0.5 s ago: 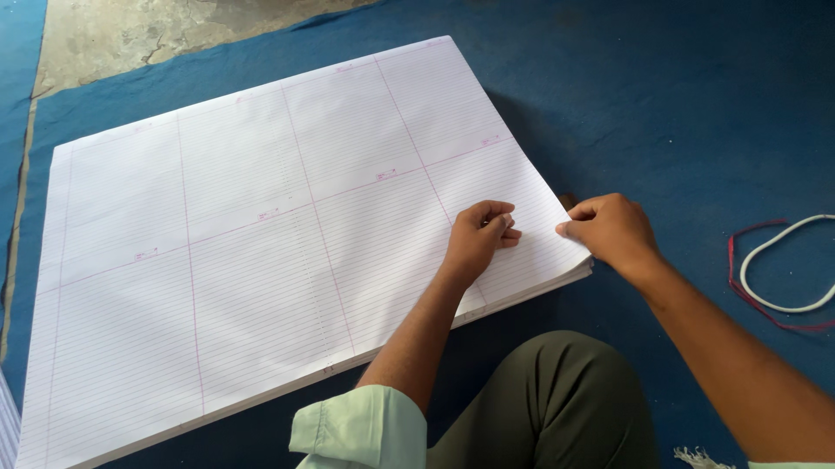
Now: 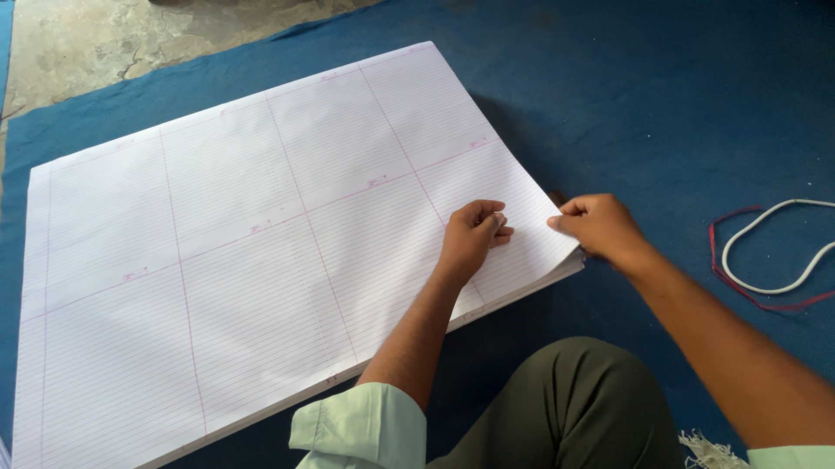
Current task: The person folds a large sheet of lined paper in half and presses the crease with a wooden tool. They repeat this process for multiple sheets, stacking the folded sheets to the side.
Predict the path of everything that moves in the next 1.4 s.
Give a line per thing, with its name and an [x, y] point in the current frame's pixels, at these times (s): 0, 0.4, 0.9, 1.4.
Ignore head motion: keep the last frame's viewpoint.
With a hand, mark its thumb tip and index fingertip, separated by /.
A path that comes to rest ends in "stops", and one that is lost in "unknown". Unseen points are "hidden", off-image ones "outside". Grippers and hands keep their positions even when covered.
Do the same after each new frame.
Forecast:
left hand: [497, 214]/[502, 208] [499, 207]/[491, 195] [494, 196]/[485, 194] [489, 191]/[480, 189]
right hand: [551, 222]/[557, 226] [563, 237]/[574, 259] stops

